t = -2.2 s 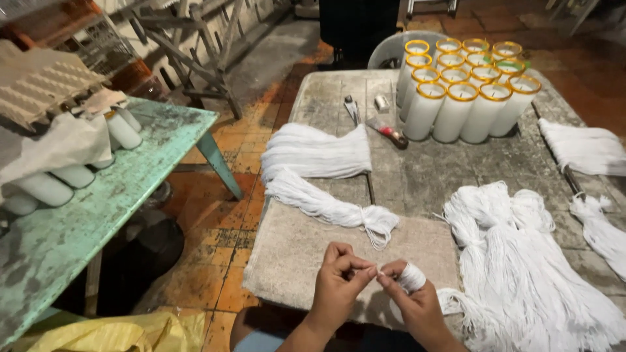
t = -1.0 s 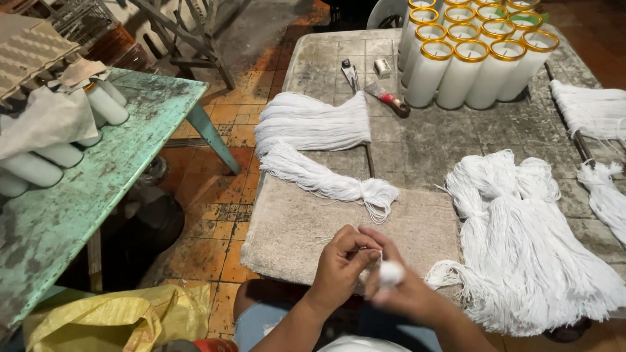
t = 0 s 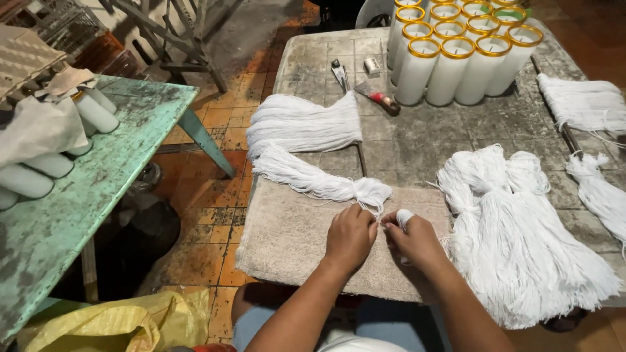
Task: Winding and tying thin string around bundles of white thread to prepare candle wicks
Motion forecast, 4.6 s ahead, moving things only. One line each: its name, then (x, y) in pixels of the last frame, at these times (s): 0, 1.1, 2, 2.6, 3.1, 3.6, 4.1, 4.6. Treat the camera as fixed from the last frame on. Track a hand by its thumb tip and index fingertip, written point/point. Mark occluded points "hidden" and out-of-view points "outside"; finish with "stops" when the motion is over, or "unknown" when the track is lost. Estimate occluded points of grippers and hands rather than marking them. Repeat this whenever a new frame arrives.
hank of looped white wick strings: (405, 220) (423, 226) (447, 248) (434, 263) (435, 265) (436, 265) (449, 260) (423, 258)
single white wick string: (379, 221) (388, 216) (396, 242) (359, 238) (361, 238) (364, 237) (363, 245) (372, 252)
left hand: (378, 226)/(371, 223) (353, 221)/(351, 178) (361, 232)/(364, 242) (273, 221)/(274, 217) (280, 226)/(279, 226) (284, 229)/(283, 228) (306, 226)/(307, 218) (383, 258)/(384, 252)
right hand: (383, 231)/(380, 225) (410, 211)/(404, 209) (431, 234)/(428, 234) (450, 233)/(455, 235) (454, 232)/(453, 235) (462, 236)/(457, 236) (448, 244)/(455, 240) (389, 257)/(388, 254)

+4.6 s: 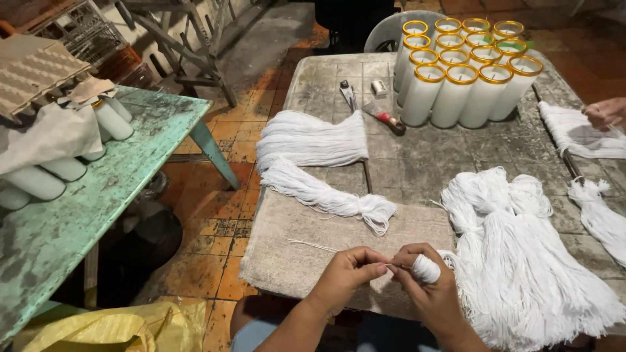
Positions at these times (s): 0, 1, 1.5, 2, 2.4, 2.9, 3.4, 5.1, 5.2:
hank of looped white wick strings: (426, 269) (420, 260) (420, 258) (533, 253) (447, 237) (398, 228) (398, 223) (479, 248) (433, 261)
single white wick string: (377, 262) (387, 260) (386, 253) (409, 248) hidden hidden hidden hidden hidden
left hand: (387, 268)/(388, 263) (386, 262)/(384, 260) (384, 257)/(383, 255) (373, 248)/(372, 252) (374, 233)/(377, 228) (370, 229)/(370, 224) (373, 227)/(370, 224) (407, 237)/(412, 215) (432, 260)/(440, 224)
right hand: (392, 268)/(392, 265) (392, 257)/(389, 256) (414, 246)/(408, 250) (608, 240)/(596, 219) (415, 231)/(410, 223) (375, 231)/(373, 229) (376, 222)/(374, 225) (471, 250)/(481, 276) (419, 272)/(416, 272)

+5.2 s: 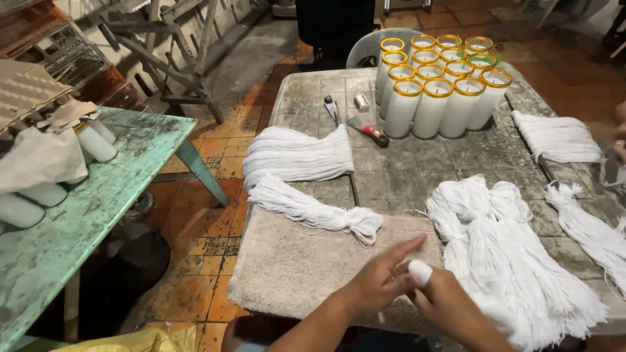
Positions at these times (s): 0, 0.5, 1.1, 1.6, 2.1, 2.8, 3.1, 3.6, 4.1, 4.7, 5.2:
hank of looped white wick strings: (421, 273) (445, 327) (443, 331) (444, 332) (510, 293) (413, 282) (415, 286) (387, 286) (403, 280) (399, 289) (397, 274)
single white wick string: hidden (365, 270) (369, 295) (375, 299) (393, 273) (365, 277) (367, 284) (357, 283) (371, 279) (370, 277) (399, 258)
left hand: (416, 273)/(422, 237) (284, 256)/(276, 268) (292, 271)/(290, 266) (297, 279)/(295, 278) (295, 278)/(293, 277) (376, 279)/(379, 264) (371, 279)/(366, 278) (370, 278)/(367, 278) (370, 282)/(368, 282) (370, 278)/(368, 275) (358, 255)/(358, 257)
right hand: (407, 284)/(405, 285) (462, 272)/(468, 278) (465, 275)/(467, 277) (466, 274)/(465, 274) (493, 268)/(511, 258) (375, 280)/(385, 249) (378, 282)/(391, 252) (367, 280)/(362, 278) (377, 276)/(376, 276) (390, 289)/(382, 272) unknown

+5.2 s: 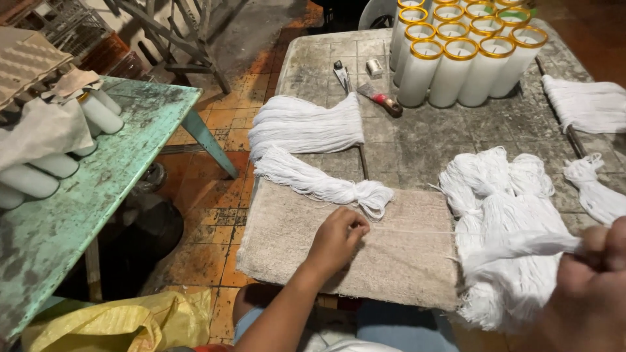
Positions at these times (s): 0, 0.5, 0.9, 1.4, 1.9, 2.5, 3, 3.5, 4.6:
hank of looped white wick strings: (408, 247) (407, 235) (402, 227) (409, 247) (572, 233) (435, 269) (443, 278) (442, 282) (412, 262)
single white wick string: hidden (378, 209) (377, 209) (385, 207) (387, 219) (390, 235) (381, 242) (382, 243) (369, 244)
left hand: (367, 227)/(367, 228) (370, 204)/(367, 204) (369, 202)/(368, 202) (370, 197)/(358, 174) (367, 197)/(364, 178) (336, 227)/(342, 236) (290, 223)/(291, 222) (310, 232)/(310, 231) (368, 249)/(380, 231)

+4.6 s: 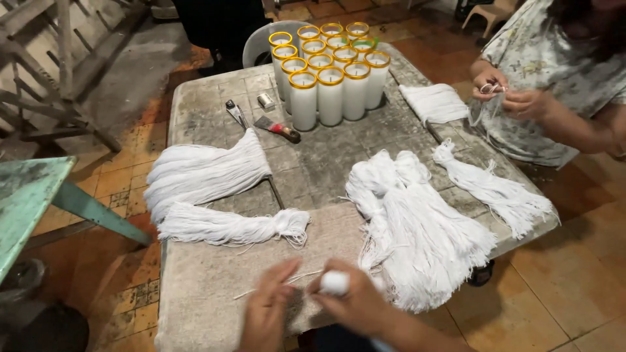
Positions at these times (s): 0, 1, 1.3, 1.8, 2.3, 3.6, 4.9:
hank of looped white wick strings: (335, 283) (328, 280) (338, 273) (341, 271) (342, 274) (439, 228) (370, 270)
single white wick string: (291, 280) (301, 292) (306, 281) (304, 282) (301, 280) (334, 254) hidden
left hand: (290, 286)/(299, 262) (302, 287)/(301, 283) (302, 286)/(302, 278) (304, 284)/(302, 286) (297, 284)/(295, 287) (287, 272)/(288, 275) (288, 240)/(288, 239)
right hand: (310, 297)/(311, 291) (304, 290)/(305, 286) (314, 280)/(314, 282) (308, 280)/(309, 281) (316, 284)/(313, 292) (477, 189)/(479, 195) (295, 245)/(294, 234)

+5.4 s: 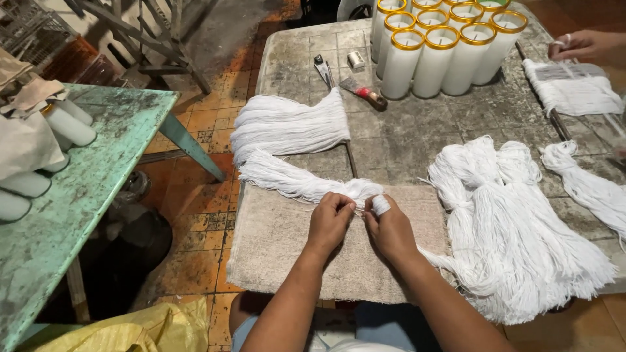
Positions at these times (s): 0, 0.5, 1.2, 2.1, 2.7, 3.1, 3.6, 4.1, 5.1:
hank of looped white wick strings: (437, 260) (437, 261) (519, 251) (444, 285) (445, 289) (448, 292) (462, 283) (403, 263) (405, 255)
single white wick string: (359, 210) (358, 212) (409, 239) (372, 250) (375, 250) (376, 255) (352, 259) (361, 272) (372, 258)
left hand: (355, 206)/(354, 206) (353, 201)/(351, 191) (354, 209)/(346, 183) (274, 233)/(275, 230) (287, 247)/(286, 248) (290, 255)/(286, 254) (296, 252)/(292, 248) (370, 266)/(373, 254) (367, 262)/(367, 260)
right hand: (365, 214)/(368, 210) (362, 211)/(364, 207) (521, 224)/(497, 215) (468, 237)/(474, 238) (467, 238)/(470, 240) (481, 240)/(479, 245) (463, 243)/(468, 235) (374, 261)/(374, 257) (376, 253)/(375, 256)

